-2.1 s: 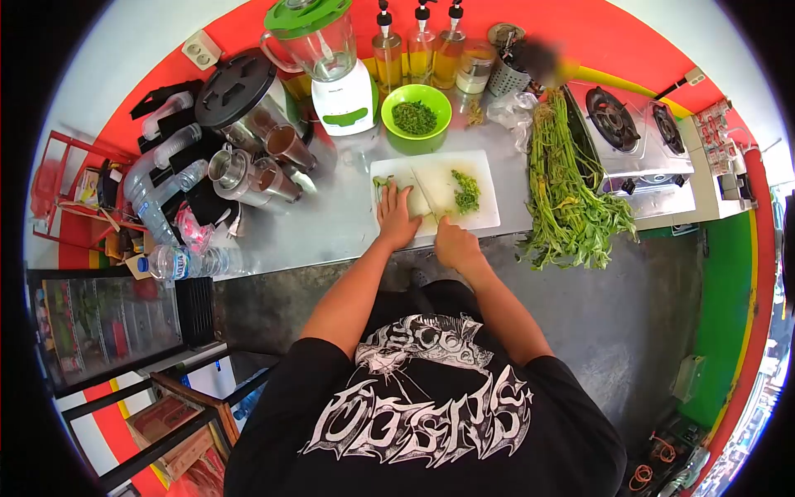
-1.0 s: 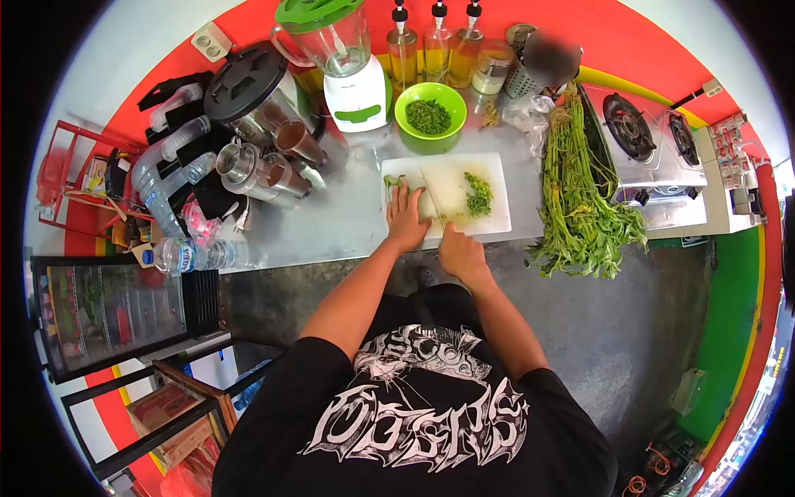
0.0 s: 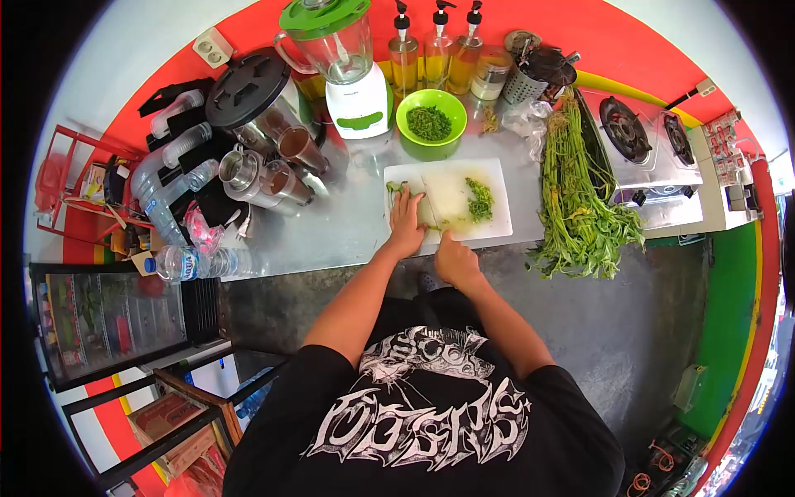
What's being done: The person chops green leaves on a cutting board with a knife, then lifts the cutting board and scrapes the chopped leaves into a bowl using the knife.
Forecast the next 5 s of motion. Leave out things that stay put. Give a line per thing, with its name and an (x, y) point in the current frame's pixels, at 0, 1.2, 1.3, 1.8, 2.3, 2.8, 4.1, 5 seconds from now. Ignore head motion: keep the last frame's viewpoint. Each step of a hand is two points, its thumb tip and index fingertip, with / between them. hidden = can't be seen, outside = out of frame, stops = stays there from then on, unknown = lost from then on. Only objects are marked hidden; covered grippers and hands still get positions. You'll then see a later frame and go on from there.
kitchen knife: (431, 206) (426, 207) (426, 207) (429, 202) (424, 209) (420, 206) (463, 198) (469, 206)
small bundle of green leaves: (394, 188) (394, 188) (394, 188) (394, 188) (394, 188) (394, 188) (394, 188) (411, 192)
left hand: (424, 226)/(422, 194) (424, 226)/(403, 186) stops
right hand: (443, 253)/(449, 243) (440, 249)/(445, 239) (437, 250)/(444, 240) (431, 242)/(442, 238) (432, 246)/(437, 235) (428, 251)/(434, 241) (467, 237)/(478, 233) (473, 246)/(482, 239)

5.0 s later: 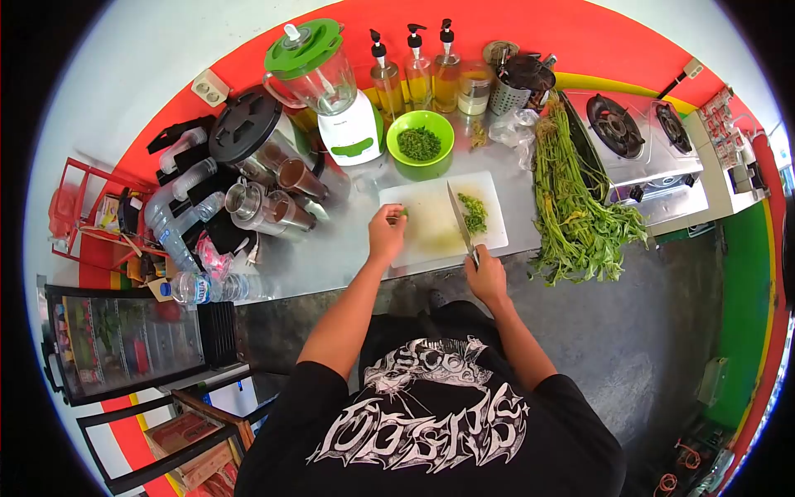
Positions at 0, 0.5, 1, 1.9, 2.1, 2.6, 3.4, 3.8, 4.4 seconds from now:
kitchen knife: (461, 221) (442, 227) (450, 229) (444, 226) (443, 225) (438, 222) (435, 223) stops
small bundle of green leaves: (404, 212) (408, 249) (406, 238) (420, 248) (416, 247) (420, 247) hidden hidden (411, 247)
left hand: (404, 217)/(402, 209) (404, 255)/(405, 248) (410, 239)/(407, 230) (423, 248)/(413, 226) (426, 250)/(378, 209) (429, 248)/(371, 220) unknown
right hand: (468, 259)/(477, 252) (457, 262)/(463, 255) (464, 262)/(469, 259) (453, 263)/(464, 261) (453, 264)/(464, 255) (454, 260)/(461, 252) (445, 264)/(459, 254) (445, 263)/(454, 254) (438, 263)/(452, 256)

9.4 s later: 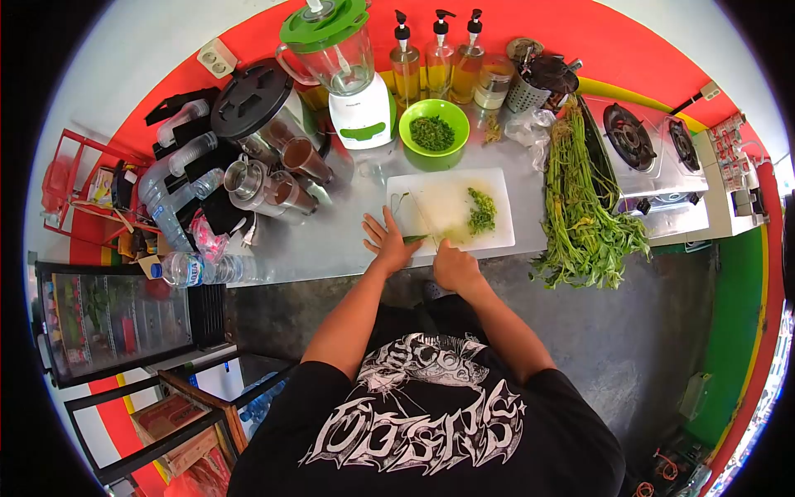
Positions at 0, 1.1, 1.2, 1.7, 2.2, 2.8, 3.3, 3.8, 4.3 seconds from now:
kitchen knife: (430, 225) (424, 225) (425, 227) (422, 225) (456, 215) (452, 213) (426, 222) stops
right hand: (443, 263)/(448, 254) (432, 265)/(445, 259) (431, 263)/(444, 258) (429, 264)/(441, 257) (458, 255)/(469, 249) (454, 251)/(466, 247) (431, 263)/(443, 259) (438, 262)/(449, 256) (440, 267)/(446, 256)

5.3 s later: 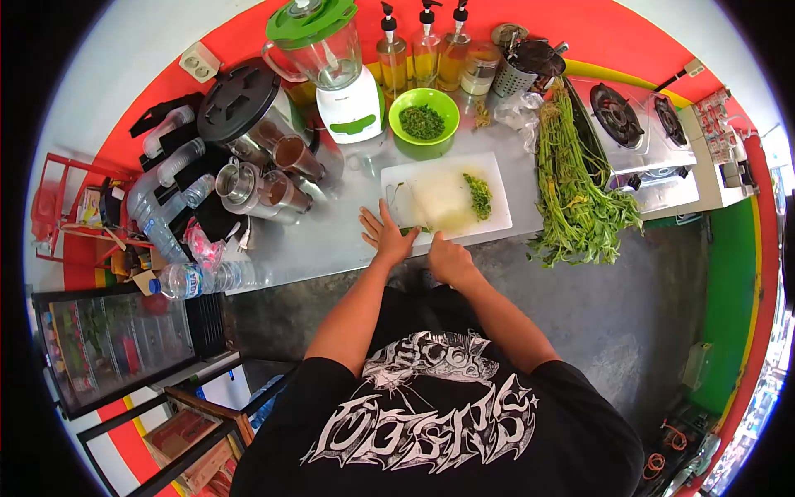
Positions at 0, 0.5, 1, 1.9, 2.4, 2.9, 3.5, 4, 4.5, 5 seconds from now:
kitchen knife: (425, 215) (419, 214) (423, 212) (459, 194) (448, 203) (446, 203) stops
small bundle of green leaves: (414, 231) (414, 230) (413, 229) (444, 215) (444, 218) (443, 223) (439, 224) stops
left hand: (419, 231)/(378, 202) (417, 231)/(377, 201) (416, 230)/(378, 202) (451, 219)/(446, 218) (449, 222)/(447, 213) (448, 223)/(448, 216) (446, 224)/(444, 219) stops
right hand: (438, 257)/(442, 244) (434, 263)/(439, 251) (431, 255)/(441, 249) (473, 233)/(481, 225) (460, 245)/(468, 239) (465, 248)/(469, 238) (461, 251)/(465, 240) stops

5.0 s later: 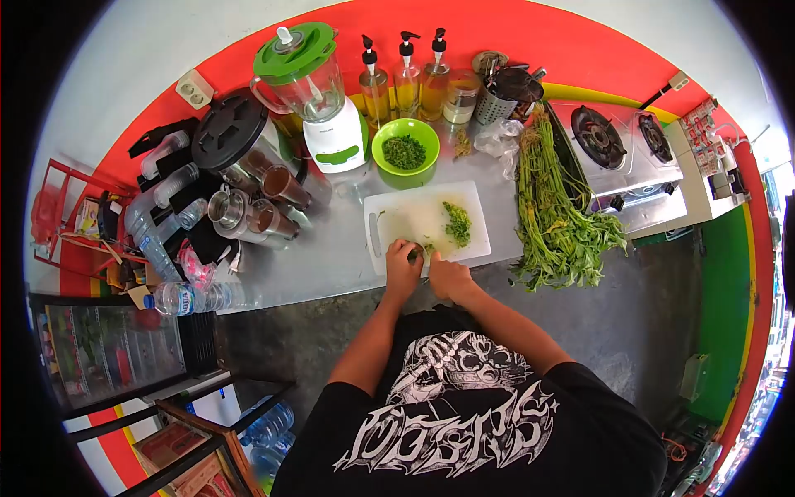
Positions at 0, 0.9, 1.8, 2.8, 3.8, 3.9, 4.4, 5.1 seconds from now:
right hand: (437, 278)/(440, 264) (438, 277)/(441, 263) (437, 277)/(438, 262) (439, 262)/(448, 254) (433, 273)/(436, 259) stops

